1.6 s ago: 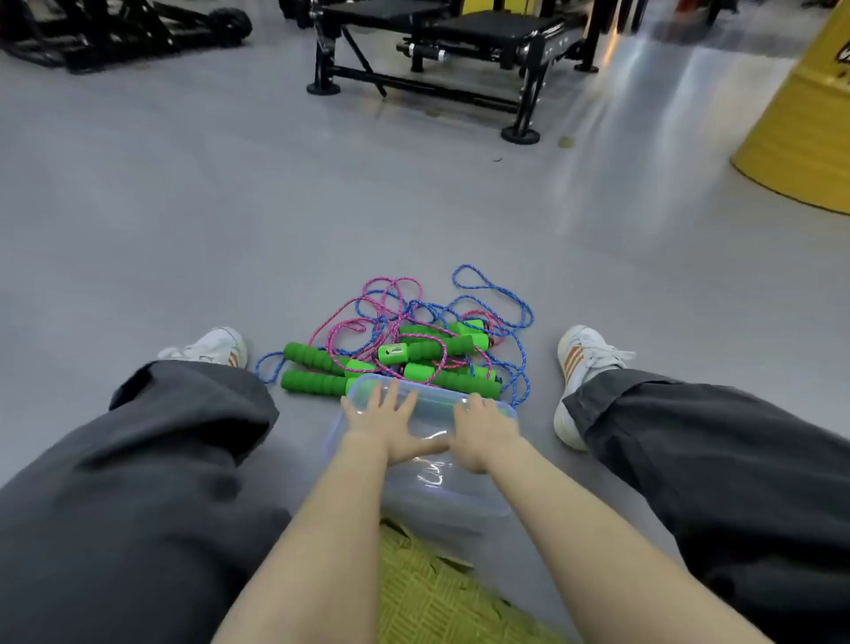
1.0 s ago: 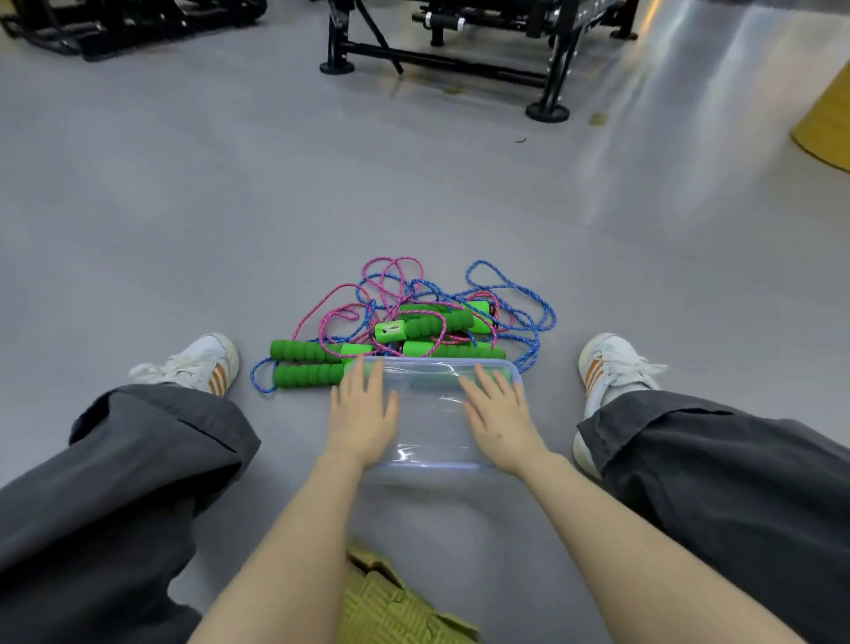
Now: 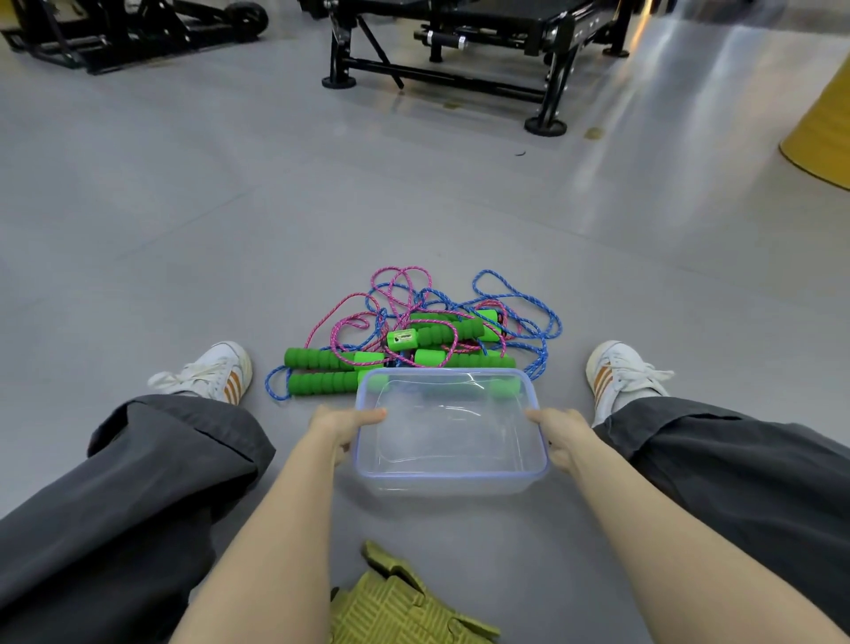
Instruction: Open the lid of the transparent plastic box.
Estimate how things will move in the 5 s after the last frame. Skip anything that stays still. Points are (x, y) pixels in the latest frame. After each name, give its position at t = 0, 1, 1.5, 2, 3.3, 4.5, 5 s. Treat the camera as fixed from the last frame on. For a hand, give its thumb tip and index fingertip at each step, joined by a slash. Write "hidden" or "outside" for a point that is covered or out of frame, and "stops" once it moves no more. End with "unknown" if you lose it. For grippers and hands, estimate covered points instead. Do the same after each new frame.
clear plastic lid with blue rim: (449, 424) (453, 425) (464, 465) (470, 459) (369, 315) (412, 419) (415, 423)
transparent plastic box: (449, 444) (452, 439) (457, 496) (463, 481) (460, 462) (455, 341) (404, 392)
left hand: (395, 410)/(360, 421) (378, 398)/(342, 404) (412, 465)/(396, 473) (410, 436)/(403, 463) (353, 277)/(340, 276) (418, 438)/(412, 430) (352, 368)/(327, 384)
right hand: (523, 417)/(541, 420) (468, 395)/(472, 361) (475, 418)/(514, 420) (496, 420)/(511, 424) (537, 415)/(530, 414) (558, 326)/(549, 311) (488, 346)/(484, 331)

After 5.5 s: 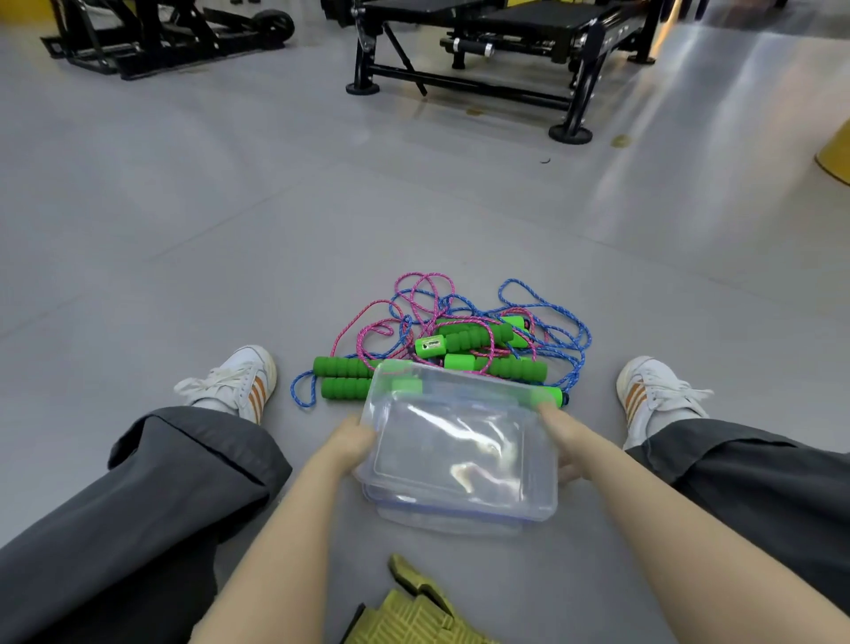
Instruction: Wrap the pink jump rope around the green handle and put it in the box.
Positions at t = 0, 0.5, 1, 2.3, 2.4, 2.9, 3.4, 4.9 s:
clear plastic lid with blue rim: (452, 465) (479, 502) (476, 505) hidden hidden hidden hidden hidden
transparent plastic box: (460, 444) (499, 507) (473, 438) stops
pink jump rope with green handles: (422, 343) (422, 343) (426, 336) (461, 242) (456, 219) (461, 244) (433, 209) (426, 245)
left hand: (366, 437)/(368, 430) (379, 495)/(378, 489) (418, 368)/(399, 360) (484, 275)/(464, 271) (482, 246)/(465, 240) (482, 254)/(446, 236) (460, 195)/(463, 190) (433, 265)/(450, 189)
right hand: (536, 399)/(537, 423) (561, 439)/(561, 449) (533, 363)/(526, 341) (508, 239)/(462, 175) (485, 198)/(508, 137) (474, 231)/(464, 220) (451, 211)/(427, 187) (451, 276)/(445, 226)

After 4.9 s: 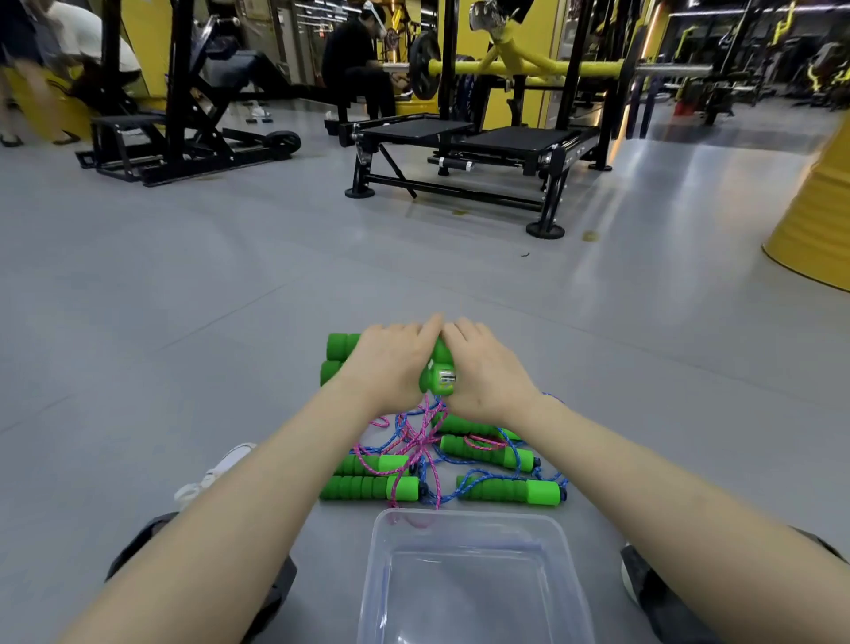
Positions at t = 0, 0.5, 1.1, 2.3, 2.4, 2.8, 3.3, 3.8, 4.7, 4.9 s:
pink jump rope with green handles: (422, 368) (334, 291) (385, 293) (310, 300) (297, 291) (381, 337) (419, 352) (419, 358) (399, 357) (425, 378)
left hand: (427, 371)/(441, 304) (349, 315)/(333, 304) (406, 274)/(413, 268) (316, 322)/(287, 307) (307, 316)/(274, 304) (374, 356)/(367, 329) (415, 354)/(427, 322) (397, 357)/(399, 331) (354, 349)/(375, 327) (369, 369)/(403, 342)
right hand: (444, 381)/(438, 334) (498, 367)/(491, 380) (423, 173)/(392, 203) (516, 147)/(515, 193) (510, 180)/(511, 212) (454, 395)/(467, 312) (431, 392)/(428, 344) (440, 399)/(435, 338) (450, 345)/(431, 344) (445, 328)/(436, 321)

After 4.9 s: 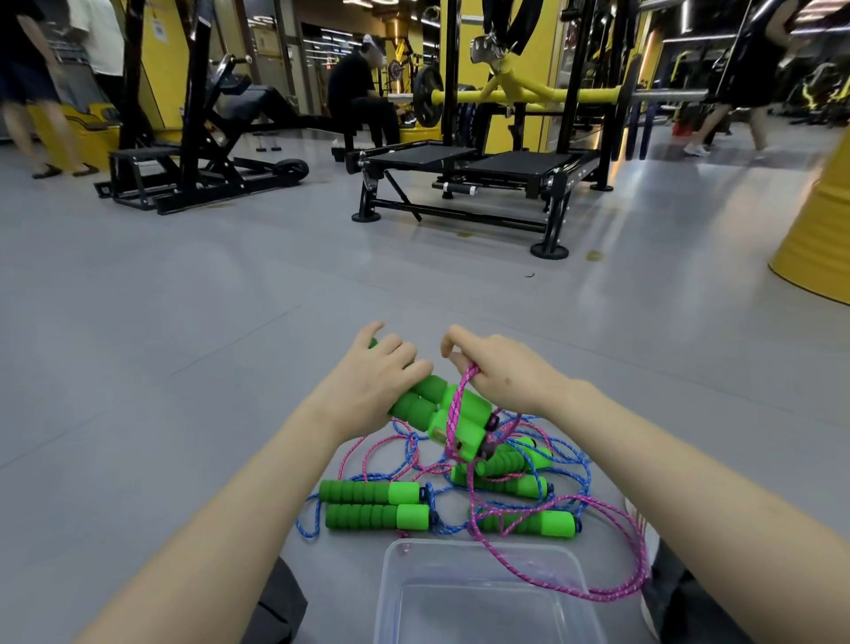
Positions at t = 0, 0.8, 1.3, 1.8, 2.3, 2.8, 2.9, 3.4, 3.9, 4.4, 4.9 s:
pink jump rope with green handles: (436, 405) (407, 352) (435, 416) (437, 370) (433, 416) (475, 437) (473, 406) (417, 368) (455, 411) (479, 350) (424, 386)
left hand: (379, 397)/(413, 369) (361, 361)/(370, 336) (389, 413)/(415, 380) (382, 402)/(393, 368) (392, 410)/(398, 385) (472, 465)/(427, 410) (479, 434)/(433, 388) (434, 384)/(381, 368) (460, 446)/(410, 396) (467, 323)/(480, 392) (433, 360)/(397, 419)
right hand: (455, 355)/(445, 348) (444, 406)/(453, 406) (461, 364)/(452, 357) (439, 419)/(449, 425) (453, 375)/(431, 372) (468, 384)/(470, 394) (476, 396)/(477, 405) (474, 409)/(458, 422) (475, 368)/(447, 369) (483, 396)/(488, 423) (490, 362)/(462, 371)

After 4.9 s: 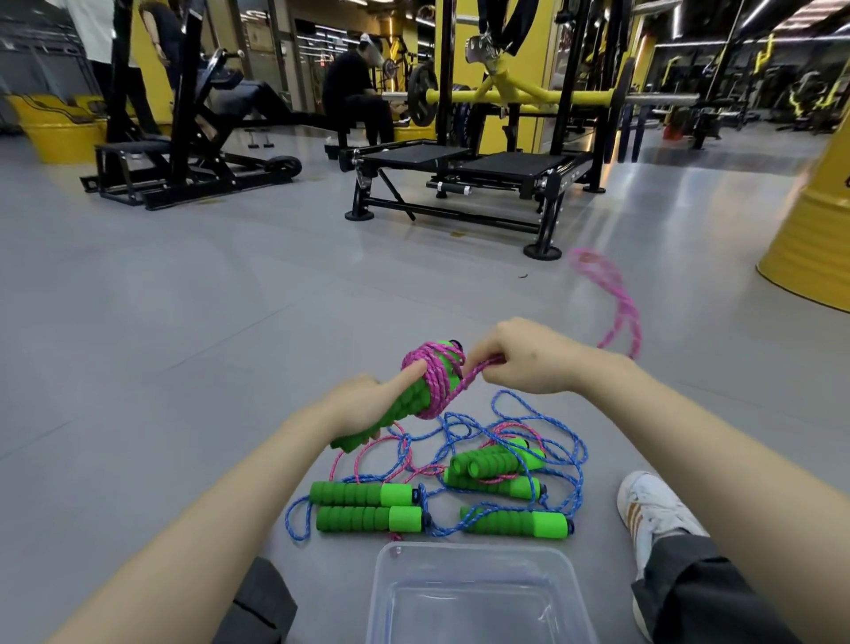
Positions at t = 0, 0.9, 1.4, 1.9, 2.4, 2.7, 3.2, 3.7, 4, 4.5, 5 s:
pink jump rope with green handles: (418, 388) (487, 365) (399, 365) (380, 368) (371, 373) (419, 386) (431, 375) (433, 373) (436, 374) (426, 374) (429, 388)
left hand: (427, 361)/(390, 421) (484, 369)/(448, 403) (399, 327)/(409, 386) (378, 332)/(393, 390) (375, 339)/(369, 407) (416, 342)/(406, 413) (440, 339)/(442, 418) (436, 336)/(450, 417) (433, 329)/(460, 404) (420, 318)/(456, 404) (436, 337)/(451, 424)
right hand: (485, 363)/(457, 373) (492, 400)/(495, 420) (471, 399)/(473, 412) (470, 382)/(475, 383) (419, 346)/(446, 359) (468, 285)/(451, 296) (461, 302)/(466, 280) (472, 311)/(471, 325) (469, 312)/(464, 318) (436, 362)/(445, 354) (433, 389)/(452, 388)

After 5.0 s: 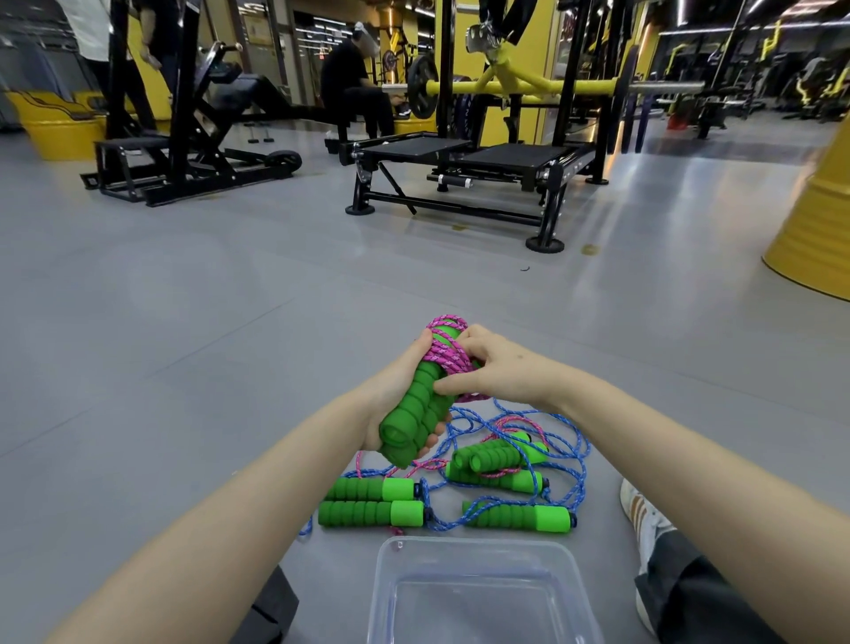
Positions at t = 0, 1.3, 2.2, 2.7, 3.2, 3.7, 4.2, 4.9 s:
pink jump rope with green handles: (429, 382) (425, 381) (419, 389) (416, 388) (397, 365) (407, 355) (416, 378) (442, 356)
left hand: (436, 330)/(451, 418) (439, 330)/(443, 417) (439, 352)/(441, 419) (431, 347)/(441, 416) (392, 320)/(415, 394) (419, 394)/(421, 391) (418, 419)/(430, 415) (478, 413)/(490, 386)
right hand: (433, 383)/(452, 382) (444, 367)/(466, 368) (447, 359)/(443, 359) (446, 367)/(450, 366) (430, 357)/(430, 355) (463, 342)/(471, 327) (492, 287)/(488, 276) (438, 364)/(432, 355)

